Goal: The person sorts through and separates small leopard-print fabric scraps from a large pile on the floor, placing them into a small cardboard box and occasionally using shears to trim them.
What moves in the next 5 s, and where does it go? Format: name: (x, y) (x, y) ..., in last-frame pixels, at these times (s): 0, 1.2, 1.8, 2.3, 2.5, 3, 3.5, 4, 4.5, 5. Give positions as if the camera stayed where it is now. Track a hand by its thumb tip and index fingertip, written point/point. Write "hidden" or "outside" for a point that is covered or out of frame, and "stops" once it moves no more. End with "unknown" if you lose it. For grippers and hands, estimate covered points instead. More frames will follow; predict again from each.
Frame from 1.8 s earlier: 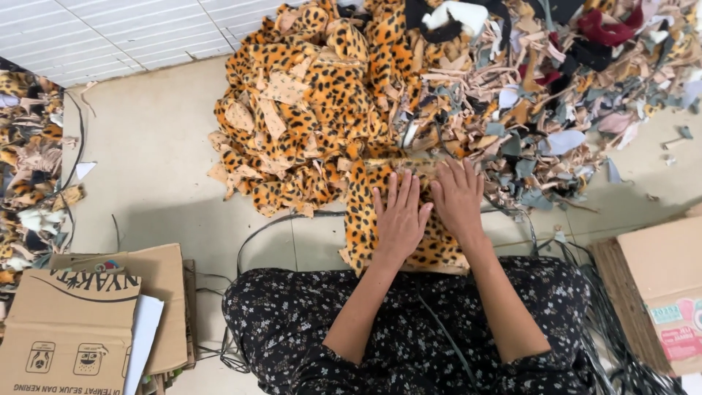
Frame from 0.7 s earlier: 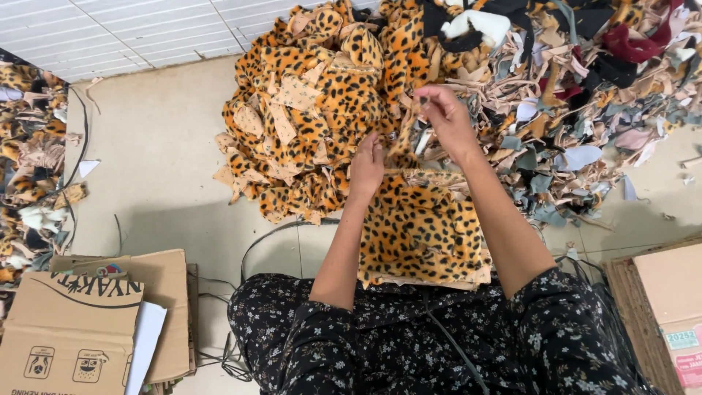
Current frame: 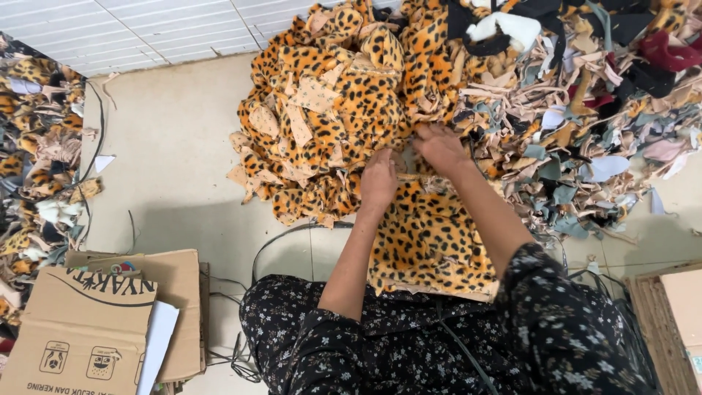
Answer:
narrow leopard-print fabric strip: hidden (448, 155) (452, 186) (416, 188) (397, 187) (409, 193) (435, 188) stops
left hand: (391, 160)/(390, 149) (409, 151)/(415, 143) (409, 182)/(419, 179) (398, 202)/(385, 185) (400, 194)/(398, 181) (389, 185)/(385, 183) (383, 195)/(382, 190) (391, 190)/(381, 184) (400, 180)/(394, 184) (400, 183)/(393, 190)
right hand: (422, 158)/(419, 151) (493, 150)/(491, 142) (493, 183)/(489, 177) (437, 177)/(425, 172) (412, 186)/(404, 182) (436, 181)/(426, 174) (487, 185)/(473, 179) (479, 183)/(470, 178) (482, 192)/(488, 181) (476, 203)/(484, 196)

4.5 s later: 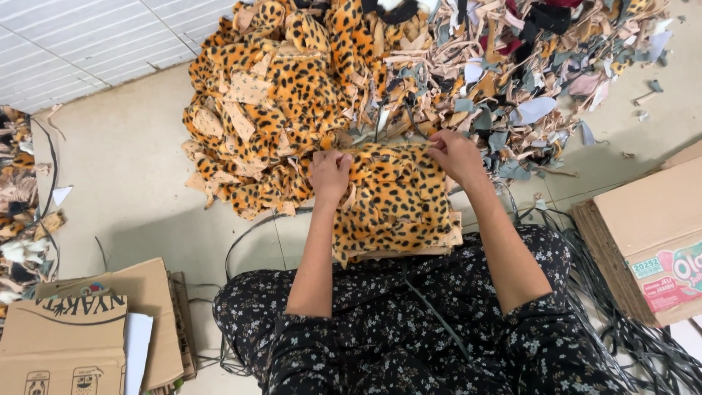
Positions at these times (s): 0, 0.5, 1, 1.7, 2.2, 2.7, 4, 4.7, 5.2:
left hand: (347, 156)/(344, 162) (346, 160)/(343, 168) (352, 158)/(347, 162) (367, 164)/(363, 154) (366, 153)/(363, 155) (361, 153)/(366, 151) (322, 201)/(326, 193) (335, 202)/(332, 200) (331, 191)/(326, 192)
right hand: (427, 154)/(430, 143) (419, 164)/(425, 156) (400, 165)/(406, 159) (425, 158)/(426, 152) (431, 147)/(433, 145) (409, 154)/(402, 140) (333, 222)/(338, 216) (335, 229)/(348, 222) (346, 222)/(350, 221)

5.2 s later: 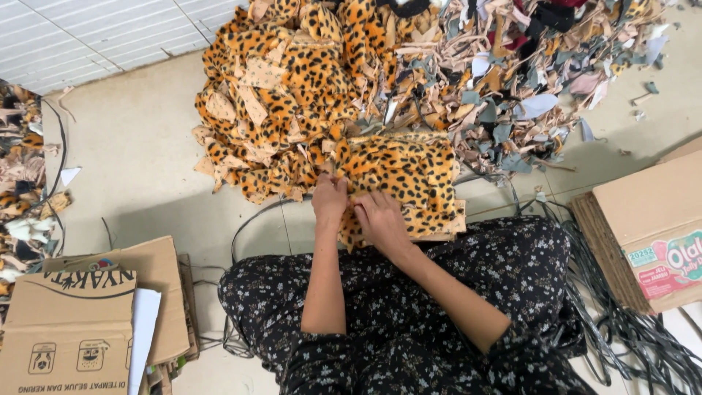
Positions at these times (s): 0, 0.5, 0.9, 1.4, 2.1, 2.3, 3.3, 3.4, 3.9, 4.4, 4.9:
cardboard sheet with pink Olala label: (655, 228) (655, 228) (655, 228) (655, 228) (655, 228) (675, 228) (509, 177) (449, 178) (387, 187) stops
left hand: (339, 179)/(334, 181) (330, 178)/(323, 177) (382, 177)/(369, 148) (391, 174)/(386, 154) (549, 198)/(545, 171) (623, 203)/(610, 179) (444, 180)/(435, 174) (393, 195)/(381, 188) (343, 206)/(326, 198) (392, 168)/(385, 148) (389, 177)/(385, 149)
right hand: (355, 207)/(358, 206) (354, 197)/(354, 204) (393, 170)/(395, 148) (393, 177)/(393, 154) (569, 204)/(591, 186) (668, 264)/outside (564, 207)/(586, 190) (503, 193)/(516, 173) (433, 188)/(440, 166) (393, 164)/(395, 140) (393, 166)/(395, 142)

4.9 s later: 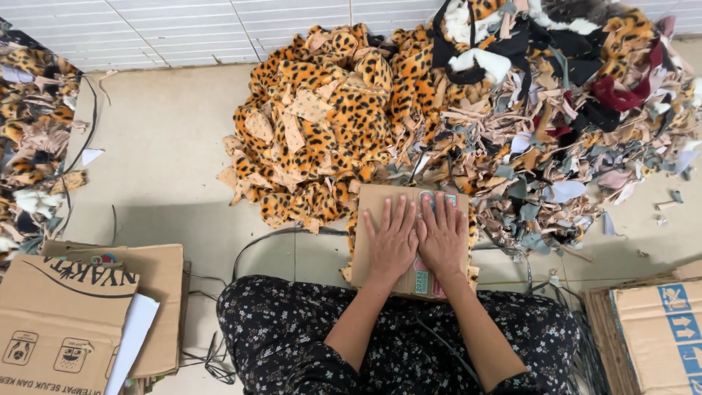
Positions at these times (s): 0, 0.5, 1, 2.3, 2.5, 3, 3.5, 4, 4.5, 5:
small leopard-print scrap with beige backing: hidden hidden hidden hidden hidden (394, 129) (398, 195) (383, 212) (382, 214) (377, 208)
left hand: (413, 232)/(415, 204) (398, 190)/(386, 168) (353, 132)/(342, 108) (370, 148)/(359, 131) (380, 149)/(373, 133) (355, 164)/(350, 157) (393, 185)/(393, 179) (370, 214)/(364, 208) (369, 196)/(365, 190) (359, 194)/(349, 189)
right hand: (418, 220)/(424, 197) (397, 176)/(403, 161) (348, 85)/(387, 65) (423, 127)/(425, 120) (417, 147)/(415, 137) (394, 162)/(385, 151) (409, 188)/(411, 162) (389, 199)/(387, 177) (403, 189)/(397, 181) (394, 192)/(399, 189)

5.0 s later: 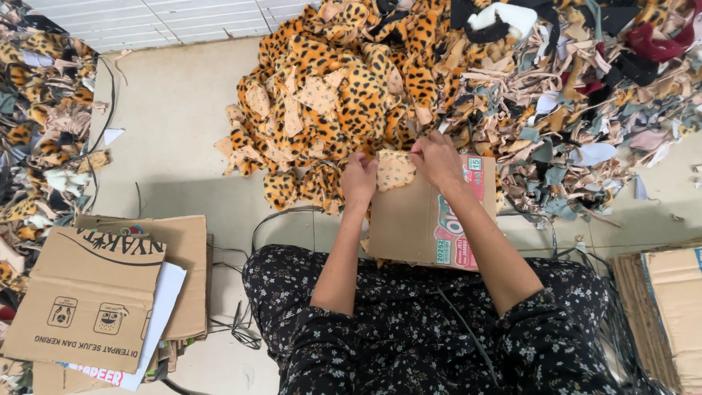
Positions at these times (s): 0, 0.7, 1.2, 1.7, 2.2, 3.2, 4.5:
oblong leopard-print scrap with beige backing: hidden (398, 126) (416, 137) (445, 164) (462, 171) (468, 170) (468, 166)
left hand: (375, 161)/(364, 157) (368, 162)/(368, 161) (408, 121)/(406, 130) (431, 151)/(422, 142) (441, 172)/(439, 169) (436, 153)/(444, 135) (379, 140)/(340, 115)
right hand: (411, 158)/(416, 155) (401, 122)/(395, 114) (420, 113)/(413, 120) (449, 157)/(447, 150) (467, 176)/(482, 162) (472, 188)/(470, 178) (377, 136)/(367, 126)

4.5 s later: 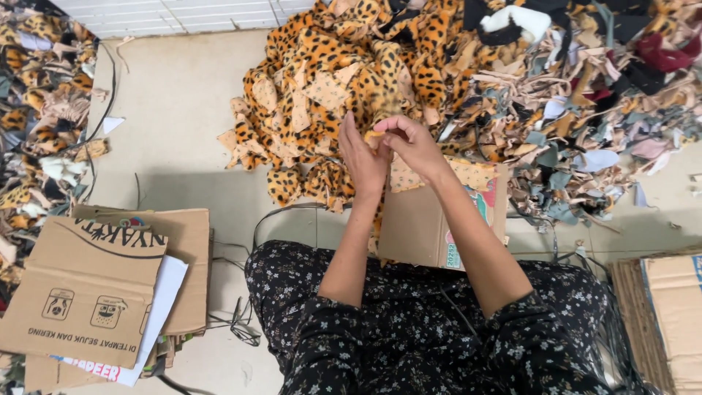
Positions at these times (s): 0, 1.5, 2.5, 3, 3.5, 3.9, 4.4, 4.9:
curved leopard-print scrap with beige backing: (375, 136) (460, 198) (432, 199) (428, 199) (429, 197) (419, 200) stops
left hand: (385, 139)/(349, 112) (435, 185)/(425, 177) (398, 203)/(390, 202) (389, 202)/(383, 211) (393, 202)/(382, 208) (385, 181)/(374, 182) (373, 128)/(369, 125) (382, 116)/(380, 95)
right hand: (385, 135)/(376, 125) (489, 212)/(493, 211) (460, 193)/(463, 187) (458, 190)/(464, 185) (460, 182)/(454, 176) (435, 173)/(425, 171) (385, 112)/(376, 104) (395, 114)/(390, 101)

